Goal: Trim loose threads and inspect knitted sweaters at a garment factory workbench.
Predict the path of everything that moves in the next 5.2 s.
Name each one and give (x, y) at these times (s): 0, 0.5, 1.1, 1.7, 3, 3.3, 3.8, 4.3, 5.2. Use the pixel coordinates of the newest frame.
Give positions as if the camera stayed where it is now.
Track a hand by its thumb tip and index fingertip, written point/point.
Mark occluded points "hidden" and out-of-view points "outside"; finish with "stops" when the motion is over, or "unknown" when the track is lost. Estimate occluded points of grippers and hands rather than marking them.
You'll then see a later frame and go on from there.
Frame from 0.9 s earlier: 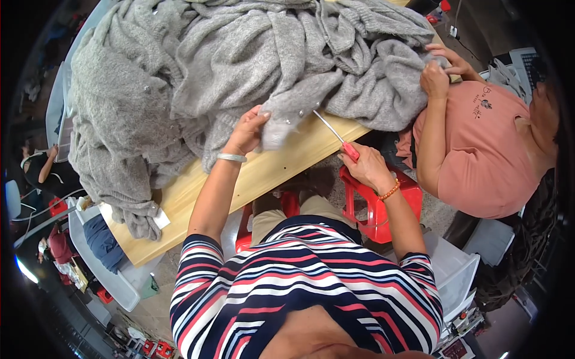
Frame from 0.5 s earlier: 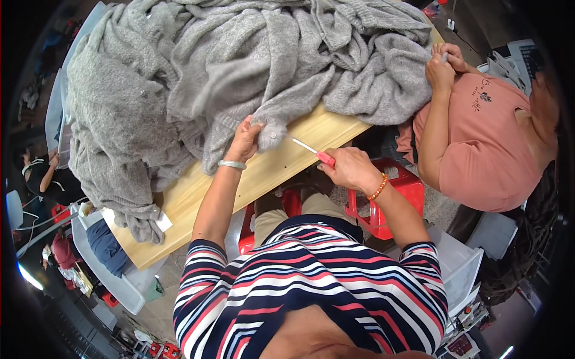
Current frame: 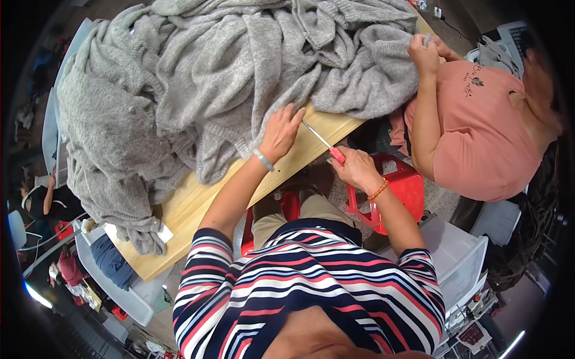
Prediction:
red-handled metal trimming tool: (333, 151) (329, 146) (314, 164) (319, 162) (313, 179) (324, 167) hidden hidden (364, 95)
grey knitted sweater: (235, 81) (236, 73) (234, 82) (236, 87) (236, 88) (232, 68) (260, 114) (319, 69) (358, 25)
grey knitted sweater with white label: hidden hidden hidden hidden hidden hidden (136, 70) (136, 70) (194, 21)
left hand: (295, 124)/(303, 110) (291, 114)/(289, 109) (286, 137)/(288, 116) (279, 143)/(283, 120) (273, 156)/(274, 147) (215, 124)/(197, 103) (228, 301)/(233, 297) (298, 232)/(307, 220) (182, 104)/(191, 83)
right hand: (333, 160)/(337, 155) (331, 156)/(335, 156) (319, 175)/(325, 171) (321, 172)/(328, 169) (316, 189)/(323, 182) (323, 177)/(329, 169) (314, 162)/(313, 148) (394, 30)/(397, 23) (356, 106)/(360, 97)

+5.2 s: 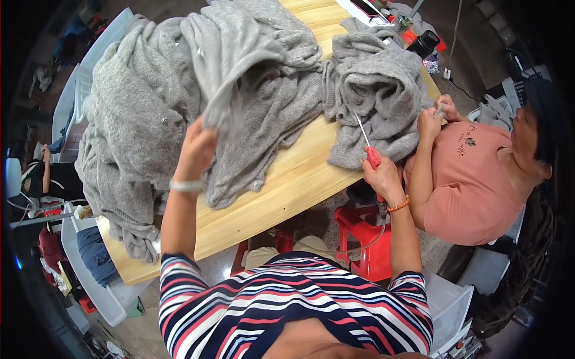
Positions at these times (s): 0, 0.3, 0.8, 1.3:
red-handled metal trimming tool: (370, 151) (355, 153) (354, 166) (334, 161)
grey knitted sweater with white label: (235, 54) (235, 102) (235, 93) (233, 97)
left hand: (214, 130)/(225, 113) (212, 219)/(214, 208) (248, 110)/(247, 91) (261, 123)/(266, 111)
right hand: (362, 160)/(367, 151) (351, 162)/(354, 151) (346, 175)/(349, 165) (333, 172)/(334, 162)

